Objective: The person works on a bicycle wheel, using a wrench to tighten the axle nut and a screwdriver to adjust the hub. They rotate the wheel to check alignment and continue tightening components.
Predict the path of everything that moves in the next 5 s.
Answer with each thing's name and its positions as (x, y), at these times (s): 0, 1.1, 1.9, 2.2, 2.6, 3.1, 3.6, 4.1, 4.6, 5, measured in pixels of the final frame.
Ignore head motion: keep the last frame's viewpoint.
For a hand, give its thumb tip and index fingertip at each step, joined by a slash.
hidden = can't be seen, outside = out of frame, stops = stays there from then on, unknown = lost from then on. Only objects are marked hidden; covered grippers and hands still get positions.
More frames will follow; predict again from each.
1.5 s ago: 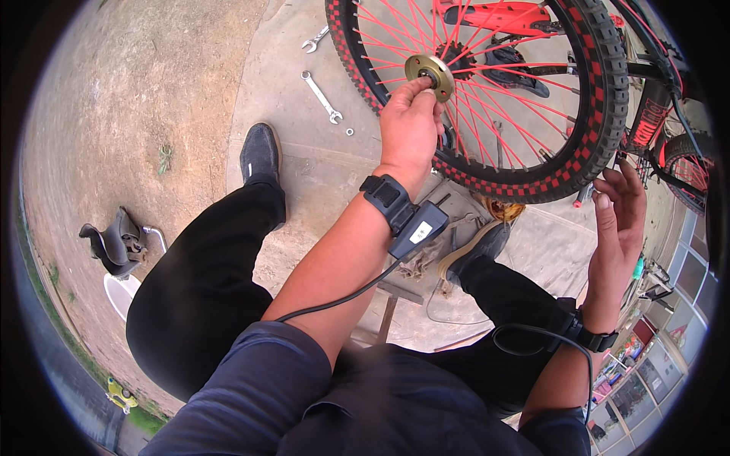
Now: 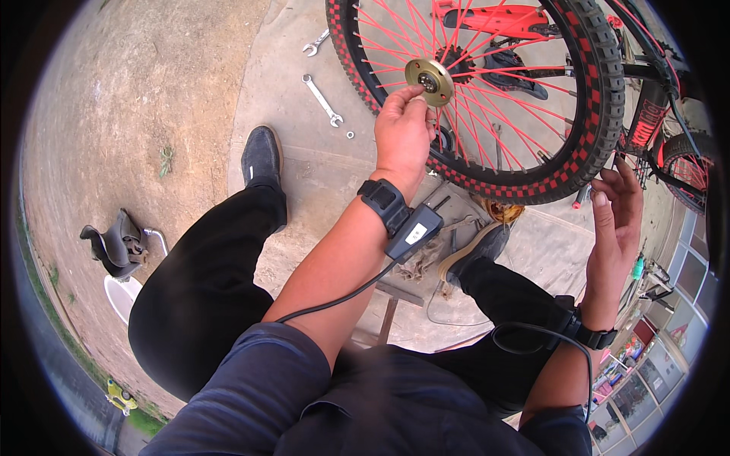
left hand: (421, 97)/(424, 88) (425, 92)/(432, 84) (435, 96)/(432, 83) (436, 101)/(433, 84) (431, 104)/(428, 87) (433, 101)/(431, 87) (432, 105)/(428, 87) (422, 95)/(427, 84) (427, 97)/(424, 84) (432, 99)/(426, 82)

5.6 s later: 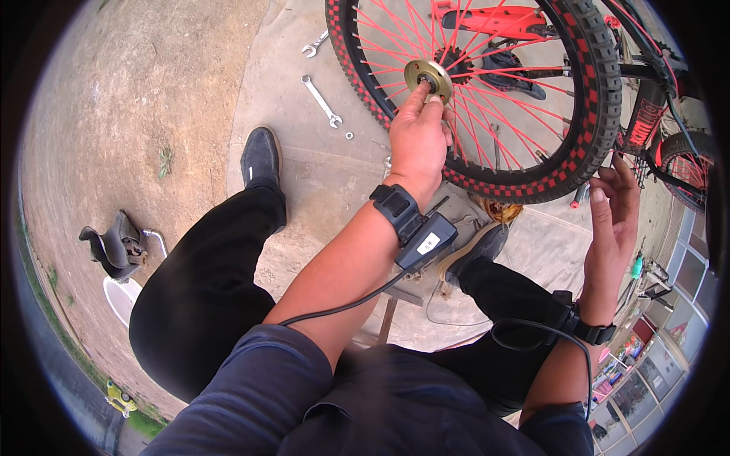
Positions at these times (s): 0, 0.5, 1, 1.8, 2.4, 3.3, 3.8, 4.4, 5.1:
small steel ball bearing: hidden hidden hidden hidden hidden hidden (408, 105) (415, 100) (427, 90)
left hand: (437, 100)/(429, 82) (432, 98)/(431, 84) (429, 93)/(431, 87) (438, 87)/(431, 91) (437, 89)/(430, 89) (415, 96)/(416, 97) (398, 99)/(401, 107) (404, 96)/(409, 101) (423, 91)/(427, 89)

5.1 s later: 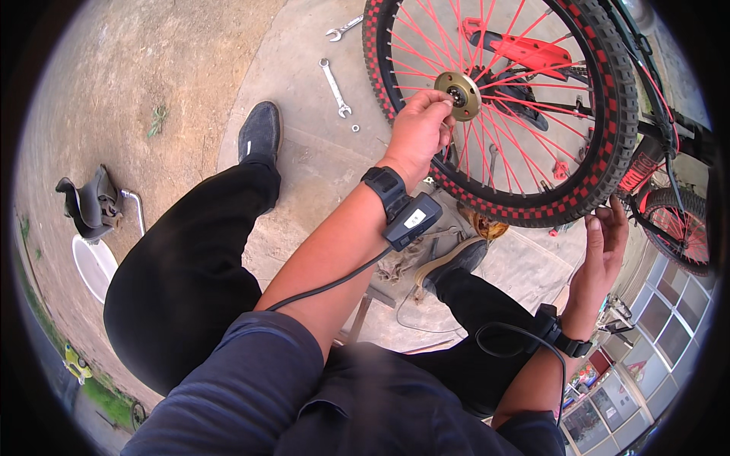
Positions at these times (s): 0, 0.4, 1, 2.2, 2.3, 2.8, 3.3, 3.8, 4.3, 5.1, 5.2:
small steel ball bearing: (452, 101) hidden hidden hidden hidden hidden hidden hidden (430, 97) hidden hidden
left hand: (448, 102)/(451, 100) (451, 105)/(455, 99) (460, 118)/(453, 100) (458, 121)/(450, 99) (456, 118)/(450, 96) (450, 108)/(444, 97) (449, 95)/(441, 87) (451, 98)/(442, 85) (435, 100)/(428, 95) (408, 104)/(408, 107) (407, 103)/(407, 107)

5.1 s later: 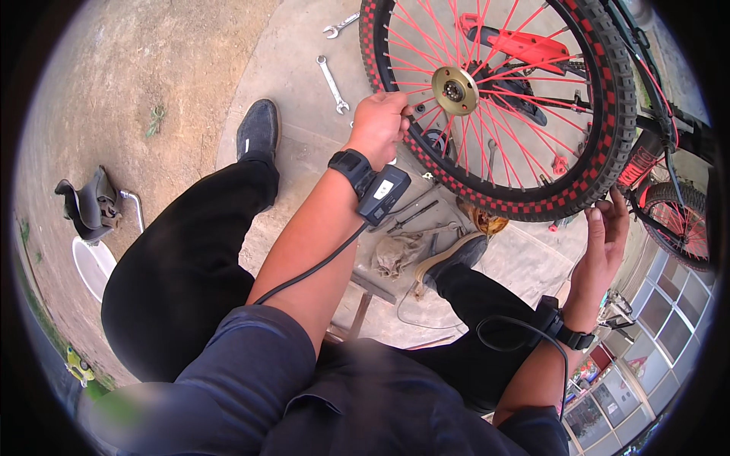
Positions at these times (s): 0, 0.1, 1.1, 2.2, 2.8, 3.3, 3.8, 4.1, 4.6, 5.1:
left hand: (406, 99)/(406, 103) (405, 99)/(405, 102) (513, 270)/(511, 272) (513, 321)/(512, 321) (497, 292)/(496, 293) (465, 256)/(465, 257) (457, 251)/(455, 254) (457, 265)/(455, 267) (460, 313)/(457, 314) (464, 289)/(463, 289)
right hand: (595, 210)/(611, 186) (595, 211)/(611, 186) (548, 301)/(573, 275) (521, 338)/(536, 329) (594, 292)/(603, 270) (573, 248)/(577, 234) (590, 274)/(593, 262) (585, 309)/(589, 297) (543, 352)/(550, 340) (546, 306)/(547, 289)

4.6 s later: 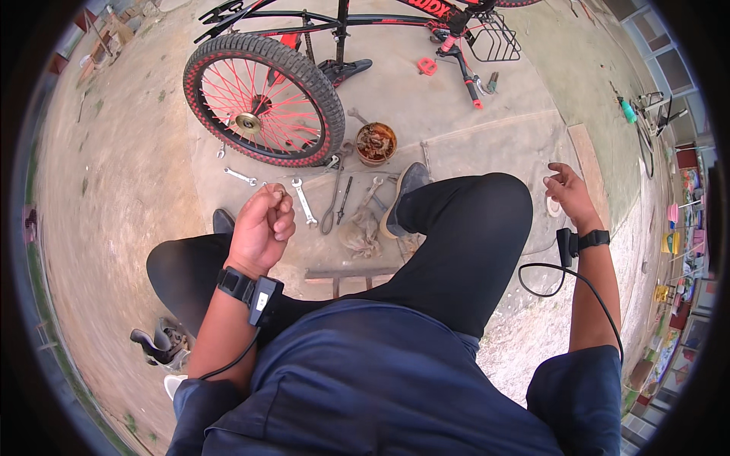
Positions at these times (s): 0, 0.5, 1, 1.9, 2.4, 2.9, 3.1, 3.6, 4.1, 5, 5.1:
black threaded axle rod: (344, 199) (344, 199) (344, 199) (344, 199) (344, 199) (344, 199) (345, 201) (304, 170) (317, 126) (307, 136) (307, 136)
small steel ball bearing: hidden hidden hidden hidden hidden hidden hidden hidden (295, 183) (318, 178) (320, 177)
left hand: (275, 194)/(278, 196) (272, 183)/(275, 184) (330, 198)/(331, 200) (318, 189)/(317, 192) (301, 182)/(301, 184) (292, 183)/(291, 182) (293, 183)/(292, 182) (283, 171)/(282, 169) (291, 185)/(288, 179) (310, 198)/(315, 182) (307, 199)/(312, 185)
right hand: (546, 179)/(549, 166) (397, 135)/(397, 128) (345, 198)/(344, 196) (351, 207)/(354, 210) (351, 230)/(355, 232) (352, 214)/(354, 220) (352, 215)/(356, 221) (319, 186)/(325, 190) (335, 131)/(333, 137) (322, 138)/(318, 143) (324, 138)/(318, 142)

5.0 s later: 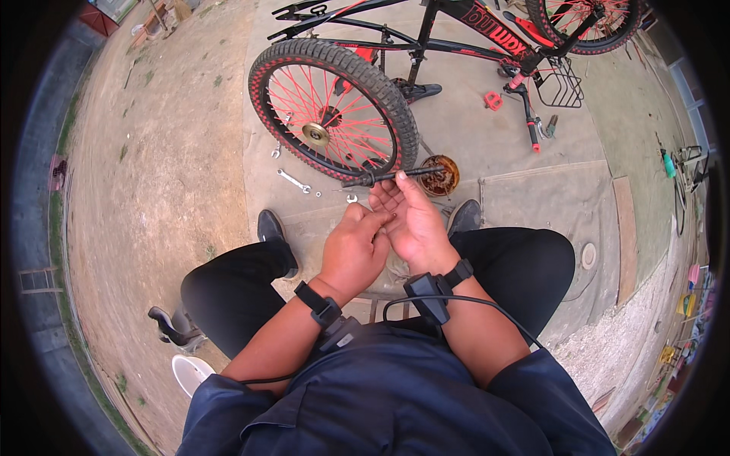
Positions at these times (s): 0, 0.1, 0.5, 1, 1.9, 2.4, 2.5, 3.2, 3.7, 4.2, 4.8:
black threaded axle rod: (394, 176) (394, 176) (391, 175) (349, 168) (293, 163) (294, 161) (294, 160) (293, 155) (295, 149) (297, 145) (298, 143)
left hand: (381, 233)/(388, 218) (377, 234)/(385, 220) (340, 199)/(342, 191) (328, 208)/(335, 201) (288, 198)/(292, 197) (291, 193)/(296, 192) (292, 193)/(296, 191) (292, 185)/(297, 184) (297, 171)/(301, 171) (301, 164)/(305, 165) (301, 161)/(305, 162)
right hand: (402, 174)/(395, 177) (403, 174)/(396, 177) (400, 173)/(397, 179) (362, 174)/(361, 174) (397, 79)/(406, 72) stops

